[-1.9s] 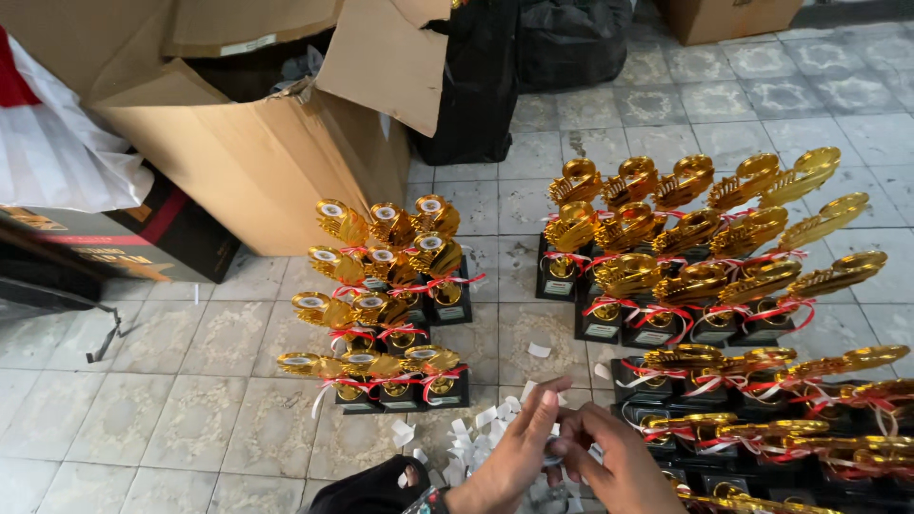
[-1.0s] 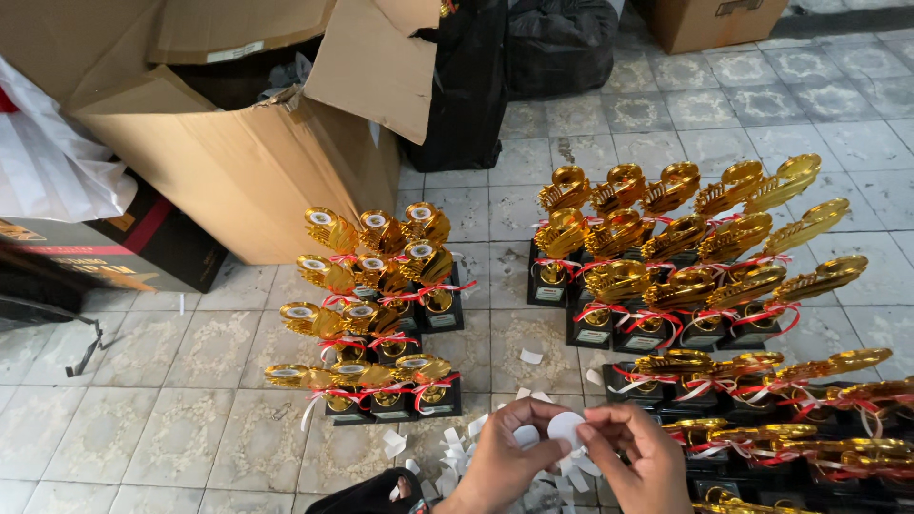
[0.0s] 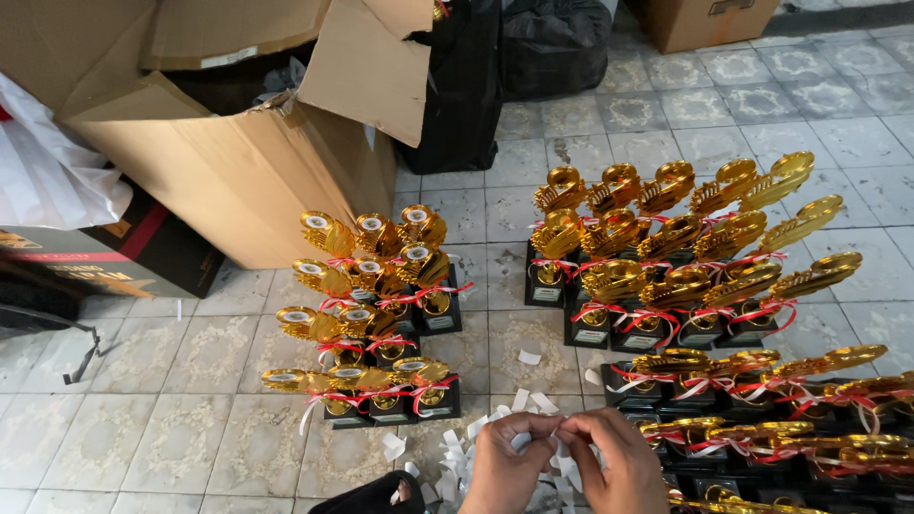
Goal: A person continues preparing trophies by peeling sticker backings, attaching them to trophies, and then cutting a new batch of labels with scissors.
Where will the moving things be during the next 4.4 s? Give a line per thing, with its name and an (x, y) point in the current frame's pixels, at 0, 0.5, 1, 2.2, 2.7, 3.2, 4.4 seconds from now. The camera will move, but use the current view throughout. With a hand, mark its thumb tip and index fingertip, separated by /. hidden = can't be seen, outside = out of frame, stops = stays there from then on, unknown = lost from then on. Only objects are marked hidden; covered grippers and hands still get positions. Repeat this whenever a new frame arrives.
round logo sticker: (558, 425) (564, 423) (565, 426) (559, 421) (566, 427) (558, 427) (542, 380)
small stack of round white stickers: (520, 441) (517, 433) (522, 435) (516, 430) (523, 435) (511, 424) hidden
left hand: (554, 438)/(565, 426) (561, 431)/(562, 425) (560, 433)/(562, 433) (558, 428)/(560, 422) (558, 435)/(563, 431) (546, 421)/(558, 417) (522, 381)/(525, 384)
right hand: (571, 430)/(565, 429) (579, 425)/(575, 419) (576, 441)/(576, 435) (575, 429)/(573, 423) (576, 430)/(581, 435) (574, 428)/(569, 416) outside/(578, 495)

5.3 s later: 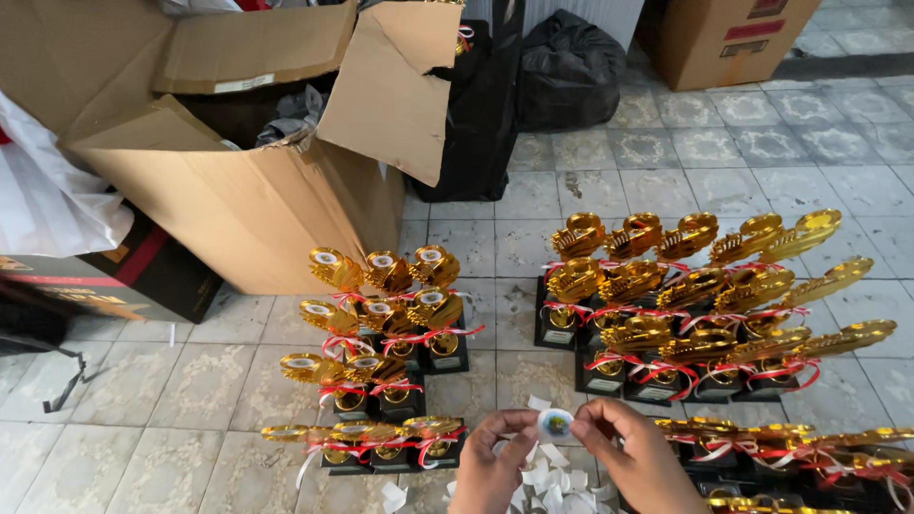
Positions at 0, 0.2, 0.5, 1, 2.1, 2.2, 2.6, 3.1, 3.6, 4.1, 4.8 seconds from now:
gold trophy with ribbon and black base: (567, 301) (567, 301) (567, 301) (556, 315) (541, 430) (540, 429) (543, 432) (541, 438) (542, 437) (561, 454) (487, 396)
round logo sticker: (556, 424) (553, 377) (593, 251) (567, 256) (555, 391) (545, 388) (539, 377) (534, 384) (540, 381) (583, 402) (494, 359)
left hand: (533, 429)/(540, 421) (541, 435)/(486, 379) (577, 455)/(545, 414) (573, 460)/(559, 421) (526, 441)/(492, 470) (526, 442)/(493, 473) (531, 444)/(515, 465) (530, 448)/(527, 448) (533, 449)/(513, 456) (545, 465)/(511, 474) (321, 401)/(356, 386)
right hand: (575, 421)/(579, 434) (568, 382)/(566, 388) (589, 276)/(602, 261) (576, 297)/(570, 265) (589, 404)/(586, 400) (581, 396)/(574, 391) (569, 381)/(568, 377) (561, 382)/(571, 380) (564, 379)/(583, 389) (581, 407)/(583, 406) (505, 367)/(500, 356)

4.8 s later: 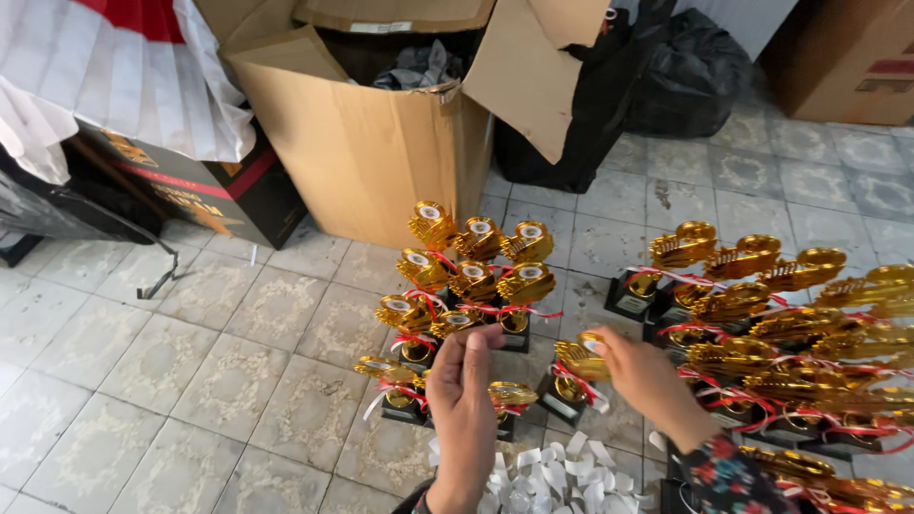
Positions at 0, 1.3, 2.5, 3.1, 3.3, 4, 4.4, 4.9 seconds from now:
gold trophy with ribbon and black base: (574, 377) (507, 344) (515, 353) stops
round logo sticker: (593, 343) (514, 327) (522, 328) stops
round logo sticker: hidden hidden (669, 449) (680, 462) (677, 468) (628, 467) (632, 459) (630, 468)
small stack of round white stickers: hidden hidden (647, 447) (624, 472) (623, 475) (594, 479) (582, 466) (594, 478)
left hand: (474, 337)/(500, 332) (496, 341)/(522, 342) (665, 447)/(674, 423) (634, 439)/(647, 435) (677, 476)/(672, 480) (615, 470)/(633, 464) (615, 454)/(629, 447) (618, 474)/(634, 457)
right hand: (602, 353)/(595, 342) (513, 332)/(509, 311) (665, 457)/(658, 430) (688, 462)/(695, 444) (683, 475)/(702, 463) (637, 470)/(642, 464) (657, 466)/(653, 459) (638, 465)/(640, 464)

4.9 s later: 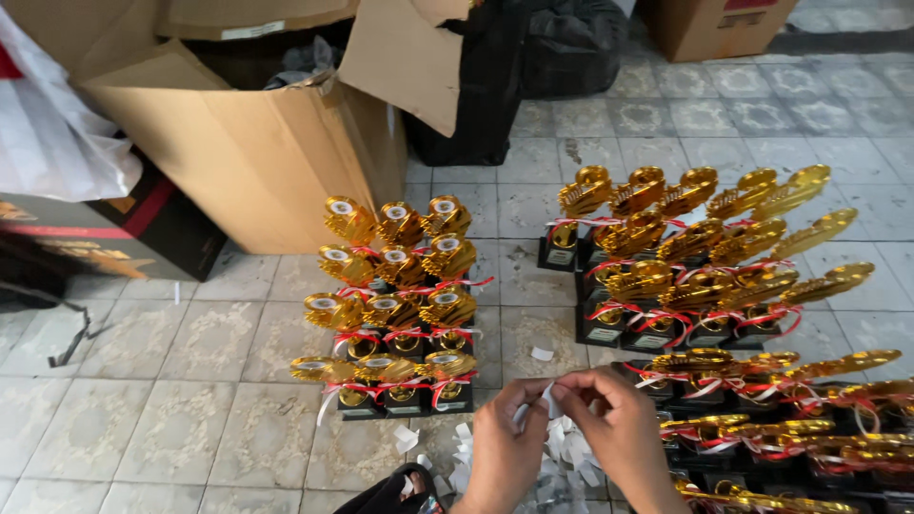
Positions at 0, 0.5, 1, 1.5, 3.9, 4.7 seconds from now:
gold trophy with ribbon and black base: (573, 218) (573, 218) (573, 218) (573, 218) (561, 250) (567, 438)
round logo sticker: (550, 397) (553, 398) (556, 395) (566, 395) (576, 160) (577, 416)
left hand: (539, 405)/(551, 386) (548, 400)/(558, 388) (548, 401)/(559, 390) (554, 398)/(559, 366) unknown
right hand: (557, 393)/(559, 391) (557, 394)/(566, 400) (568, 390)/(570, 389) (580, 389)/(581, 391) (602, 229)/(587, 182) (610, 393)/(608, 397)

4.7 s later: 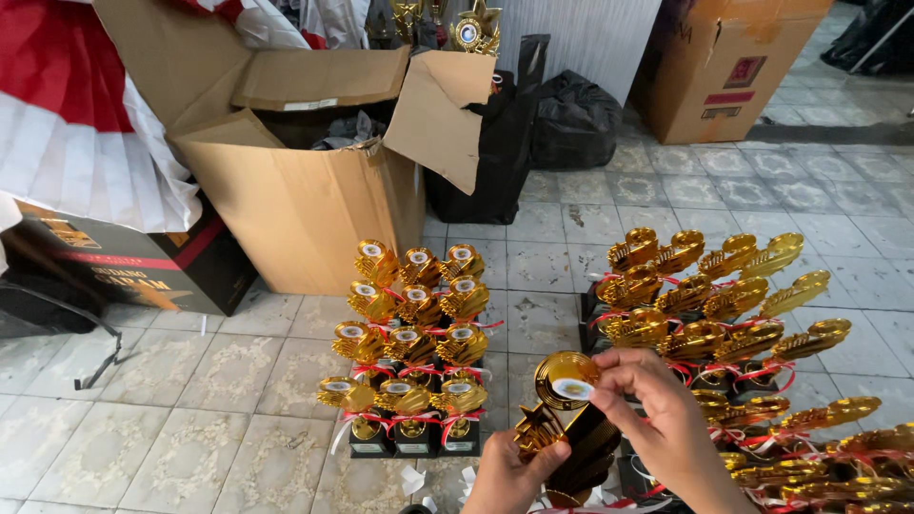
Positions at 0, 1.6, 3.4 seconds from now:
gold trophy with ribbon and black base: (567, 438) (588, 454) (493, 250)
round logo sticker: (573, 388) (616, 423) (498, 226)
left hand: (568, 445)/(548, 463) (582, 473)/(561, 472) (451, 408)/(434, 390)
right hand: (602, 393)/(601, 398) (599, 444)/(593, 425) (475, 358)/(473, 360)

